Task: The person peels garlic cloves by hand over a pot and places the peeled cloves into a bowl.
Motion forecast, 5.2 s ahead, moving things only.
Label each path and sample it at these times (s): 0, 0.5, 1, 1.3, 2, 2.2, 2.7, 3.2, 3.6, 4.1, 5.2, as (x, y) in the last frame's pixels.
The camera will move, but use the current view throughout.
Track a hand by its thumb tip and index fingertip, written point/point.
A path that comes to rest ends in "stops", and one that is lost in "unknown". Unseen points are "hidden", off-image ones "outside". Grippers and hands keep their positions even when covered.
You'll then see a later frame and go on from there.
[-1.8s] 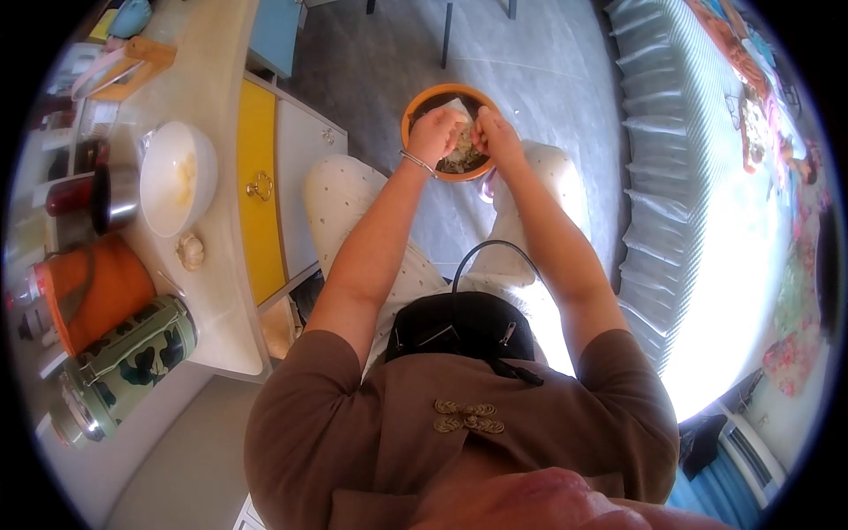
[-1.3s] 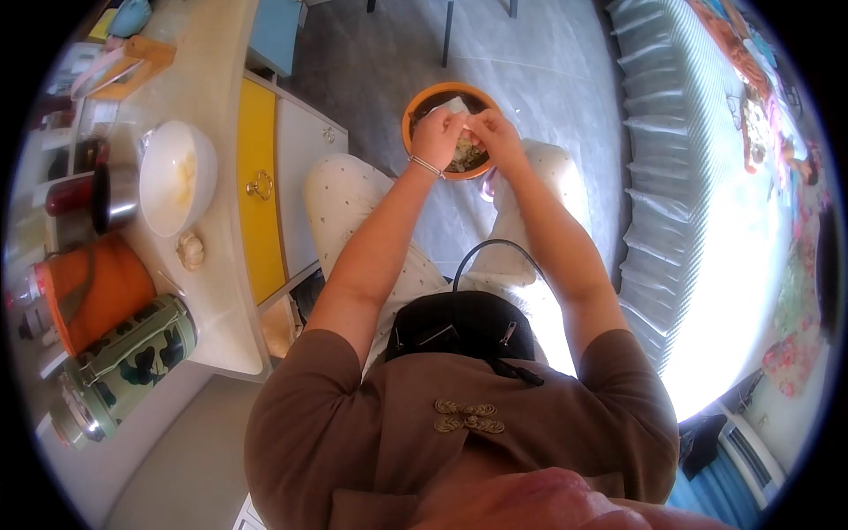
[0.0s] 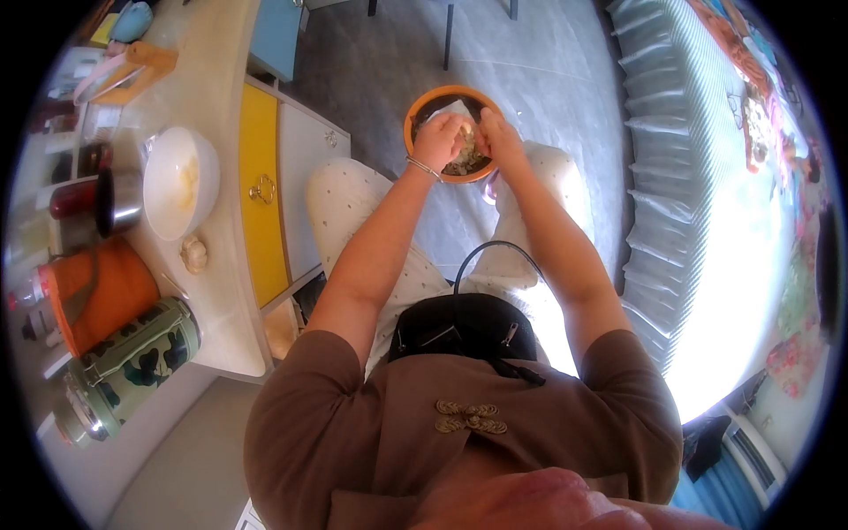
left hand: (459, 117)/(469, 126) (451, 109)/(461, 111) (460, 113)/(459, 125) (446, 109)/(449, 123) (464, 117)/(467, 130) (464, 118)/(464, 131) (461, 117)/(467, 128) (455, 111)/(463, 120) (454, 110)/(454, 126) (448, 108)/(450, 124) (445, 102)/(455, 110)
right hand: (479, 118)/(475, 131) (466, 124)/(466, 122) (465, 130)/(470, 128) (465, 129)/(469, 126) (469, 127)/(473, 123) (473, 123)/(476, 120) (474, 121)/(475, 121) (483, 115)/(465, 109) (472, 127)/(457, 115) (477, 124)/(457, 115) (450, 148)/(451, 142)

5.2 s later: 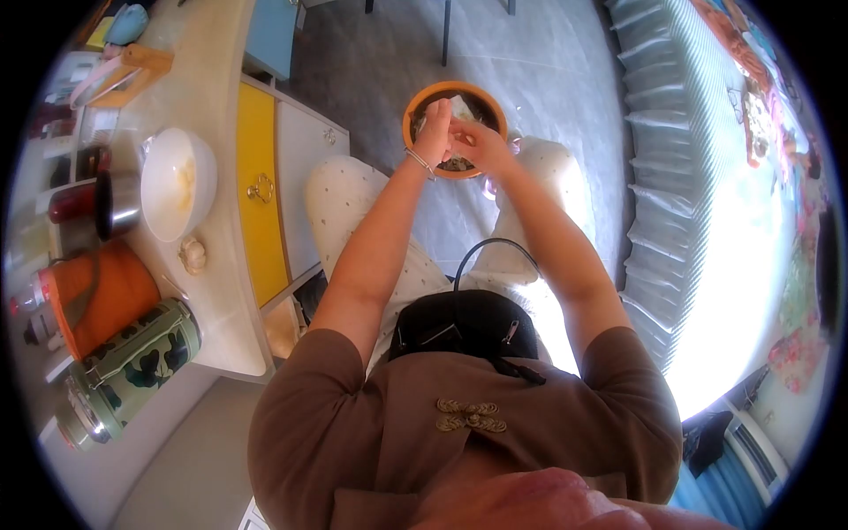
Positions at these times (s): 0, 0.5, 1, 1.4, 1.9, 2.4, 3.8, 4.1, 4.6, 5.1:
left hand: (442, 98)/(453, 106) (461, 109)/(464, 125) (447, 107)/(456, 123) (451, 116)/(454, 120) (464, 114)/(463, 114) (458, 115)/(458, 117) (456, 123)/(453, 124) (455, 125)/(451, 127) (462, 118)/(462, 121) (460, 125)/(455, 126)
right hand: (448, 144)/(449, 139) (463, 123)/(464, 121) (467, 121)/(465, 116) (480, 111)/(476, 106) (474, 115)/(468, 115) (470, 118)/(462, 114) (469, 118)/(456, 118) (481, 112)/(466, 110) (474, 115)/(469, 114) (470, 118)/(467, 119)

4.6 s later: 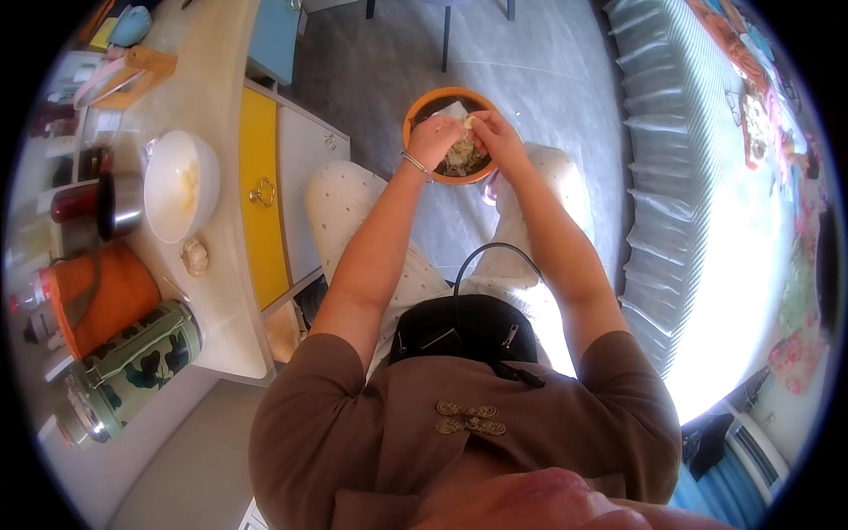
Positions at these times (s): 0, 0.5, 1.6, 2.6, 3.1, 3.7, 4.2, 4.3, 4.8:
left hand: (462, 123)/(462, 126) (460, 131)/(455, 131) (463, 131)/(454, 133) (457, 129)/(450, 131) (452, 127)/(448, 127) (446, 125)/(442, 128) (453, 123)/(449, 125) (459, 123)/(455, 124) (460, 131)/(455, 128)
right hand: (474, 120)/(469, 120) (470, 124)/(467, 124) (471, 127)/(457, 125) (473, 123)/(466, 119) (476, 120)/(466, 115) (489, 114)/(480, 108) (472, 125)/(471, 119) (469, 128)/(471, 125) (467, 137)/(471, 128)

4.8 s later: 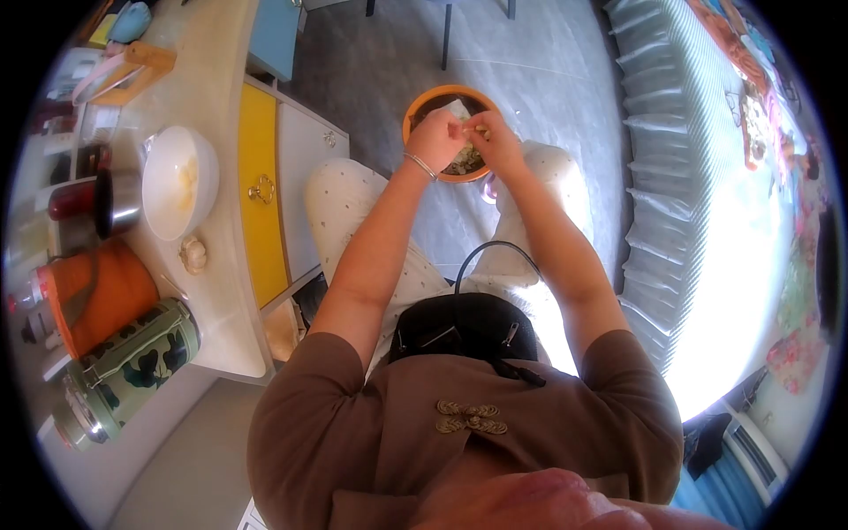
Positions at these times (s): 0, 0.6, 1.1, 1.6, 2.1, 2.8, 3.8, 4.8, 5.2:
garlic clove: (464, 127) (476, 117) (476, 119) (474, 120) (467, 116) (468, 123) (466, 119) (484, 130) hidden
left hand: (460, 128)/(456, 126) (454, 125)/(450, 123) (447, 119)/(445, 119) (460, 123)/(453, 122) (463, 127)/(457, 125) (452, 118)/(447, 119) (456, 122)/(447, 125) (430, 100)/(453, 121) (444, 102)/(458, 115)
right hand: (468, 134)/(472, 126) (480, 117)/(473, 111) (483, 117)/(476, 113) (481, 119)/(476, 114) (472, 124)/(463, 118) (474, 126)/(463, 113) (471, 128)/(463, 115) (485, 113)/(469, 117) (456, 143)/(452, 136)

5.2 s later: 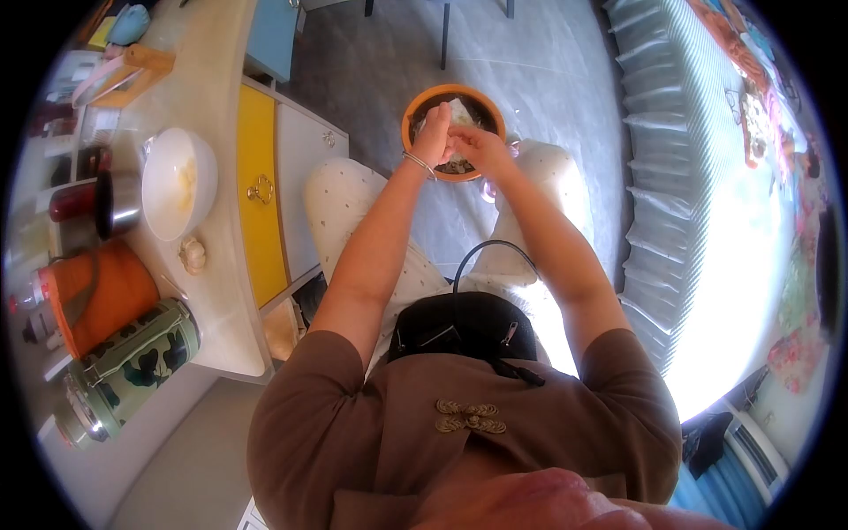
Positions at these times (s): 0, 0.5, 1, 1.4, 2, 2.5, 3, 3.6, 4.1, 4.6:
left hand: (442, 102)/(456, 115) (457, 115)/(460, 128) (457, 122)/(457, 124) (458, 125)/(457, 128) (459, 126)/(454, 131) (457, 130)/(454, 135) (458, 130)/(454, 135) (458, 122)/(457, 130) (459, 132)/(457, 134) (456, 125)/(452, 130)
right hand: (455, 143)/(450, 136) (466, 126)/(468, 125) (466, 126)/(467, 122) (468, 129)/(471, 125) (467, 125)/(467, 125) (464, 132)/(465, 128) (465, 132)/(464, 129) (469, 122)/(461, 120) (464, 131)/(460, 126) (460, 126)/(455, 121)

